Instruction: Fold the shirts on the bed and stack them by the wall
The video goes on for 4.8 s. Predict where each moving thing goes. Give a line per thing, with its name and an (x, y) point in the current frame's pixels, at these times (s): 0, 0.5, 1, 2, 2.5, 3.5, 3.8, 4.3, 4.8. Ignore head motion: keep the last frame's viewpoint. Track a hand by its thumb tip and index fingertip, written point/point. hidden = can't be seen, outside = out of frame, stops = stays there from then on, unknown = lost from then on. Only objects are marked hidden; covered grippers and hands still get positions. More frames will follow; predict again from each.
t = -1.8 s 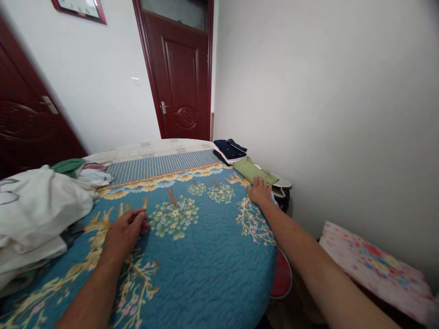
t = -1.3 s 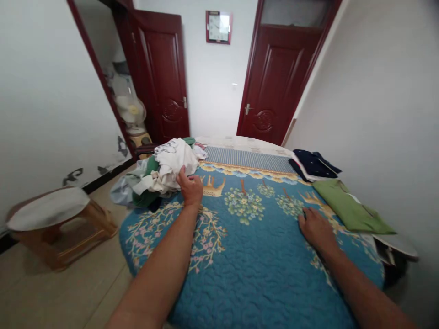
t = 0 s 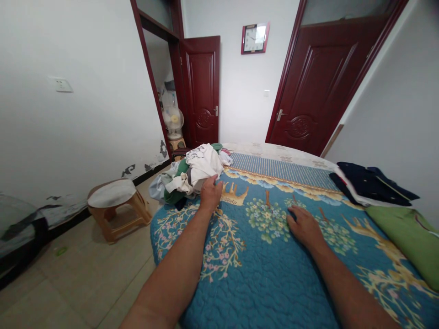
white T-shirt with black print: (204, 163) (218, 167) (237, 194) (266, 198) (284, 203) (275, 202) (278, 201) (274, 199) (269, 197)
left hand: (221, 183)/(219, 175) (249, 194)/(252, 189) (299, 289)/(308, 284) (285, 247)/(290, 242) (250, 211)/(258, 204) (252, 204)/(253, 205) (247, 204)/(252, 203) (242, 193)/(245, 192) (242, 188)/(241, 192)
right hand: (289, 215)/(286, 209) (285, 211)/(283, 200) (275, 214)/(270, 206) (319, 202)/(320, 201) (341, 206)/(345, 206) (317, 213)/(309, 215) (327, 213)/(320, 209) (328, 209)/(326, 209) (319, 207)/(318, 206)

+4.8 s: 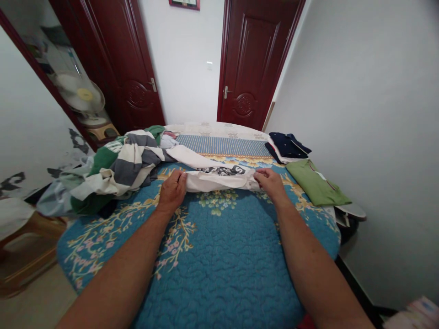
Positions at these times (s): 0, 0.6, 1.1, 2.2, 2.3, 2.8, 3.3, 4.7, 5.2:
white T-shirt with black print: (218, 176) (218, 177) (210, 176) (207, 185) (206, 188) (207, 186) (197, 189) (197, 181) (203, 185)
left hand: (185, 175)/(186, 179) (174, 173)/(177, 175) (220, 199)/(225, 184) (177, 167)/(181, 171) (182, 170)/(184, 174) (201, 192)/(202, 172) (177, 186)/(183, 179) (155, 166)/(154, 164) (155, 169)/(151, 169)
right hand: (254, 175)/(255, 174) (264, 170)/(261, 169) (218, 198)/(212, 195) (249, 175)/(246, 172) (244, 185)/(240, 182) (232, 188)/(228, 171) (224, 190)/(219, 177) (257, 179)/(256, 181) (281, 174)/(276, 171)

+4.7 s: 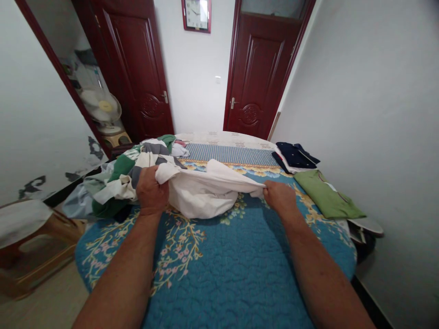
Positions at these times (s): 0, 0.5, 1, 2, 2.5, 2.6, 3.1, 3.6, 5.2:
white T-shirt with black print: (207, 189) (212, 193) (210, 193) (240, 147) (236, 168) (231, 202) (231, 163) stops
left hand: (170, 173)/(168, 172) (168, 176)/(164, 176) (169, 180)/(166, 178) (169, 101)/(164, 95) (151, 140)/(153, 135) (129, 209)/(140, 195) (180, 122)/(176, 122) (207, 196)/(205, 186) (182, 178)/(184, 179)
right hand: (266, 188)/(265, 190) (290, 184)/(285, 181) (260, 203)/(260, 190) (338, 99)/(341, 99) (377, 150)/(380, 148) (385, 193)/(374, 189) (302, 141)/(304, 137) (268, 188)/(265, 182) (297, 176)/(297, 178)

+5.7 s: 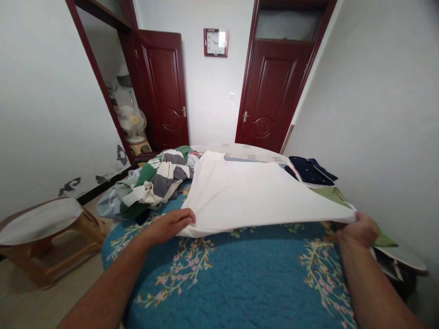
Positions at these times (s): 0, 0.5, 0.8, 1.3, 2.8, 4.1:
white T-shirt with black print: (247, 195) (244, 200) (243, 199) (242, 200) (254, 203) (250, 200)
left hand: (193, 220)/(193, 226) (192, 230)/(185, 234) (188, 232)/(189, 234) (179, 240)/(179, 238) (199, 223)/(202, 222) (187, 206)/(184, 204)

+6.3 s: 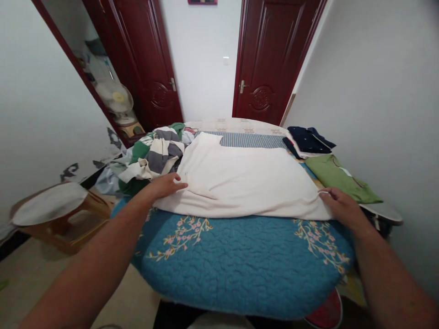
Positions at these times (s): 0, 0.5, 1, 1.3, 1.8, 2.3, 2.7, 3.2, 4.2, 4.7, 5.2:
white T-shirt with black print: (244, 180) (239, 181) (237, 175) (243, 177) (241, 179) (236, 175) (237, 175) (236, 170) (235, 172) (241, 177) (240, 176)
left hand: (188, 186)/(184, 181) (190, 181)/(186, 182) (185, 165)/(183, 166) (167, 177)/(169, 177) (171, 193)/(170, 191) (170, 191)/(167, 193) (190, 191)/(192, 185) (220, 198)/(219, 184) (202, 186)/(199, 179) (172, 187)/(169, 191) (166, 187)/(164, 190)
right hand: (323, 195)/(320, 195) (326, 192)/(321, 191) (310, 177)/(308, 179) (316, 189)/(315, 185) (323, 188)/(319, 184) (322, 188)/(322, 186) (304, 186)/(300, 180) (235, 200)/(240, 185) (345, 210)/(334, 204) (330, 207)/(329, 210) (337, 206)/(337, 206)

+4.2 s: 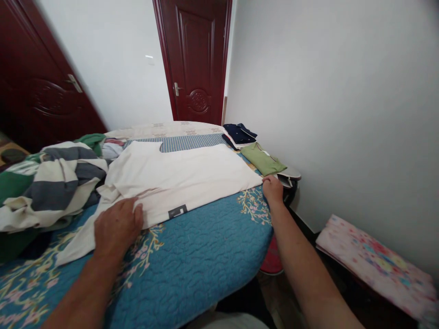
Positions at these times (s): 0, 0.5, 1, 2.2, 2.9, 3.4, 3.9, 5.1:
left hand: (138, 206)/(135, 200) (90, 225)/(88, 231) (79, 228)/(77, 233) (165, 210)/(161, 198) (121, 197)/(108, 185) (112, 193)/(111, 178) (106, 197)/(110, 181) (128, 205)/(132, 195)
right hand: (268, 182)/(262, 180) (260, 183)/(260, 185) (264, 181)/(264, 181) (204, 188)/(208, 177) (230, 172)/(233, 171) (178, 198)/(170, 195) (142, 183)/(145, 189) (169, 204)/(161, 205)

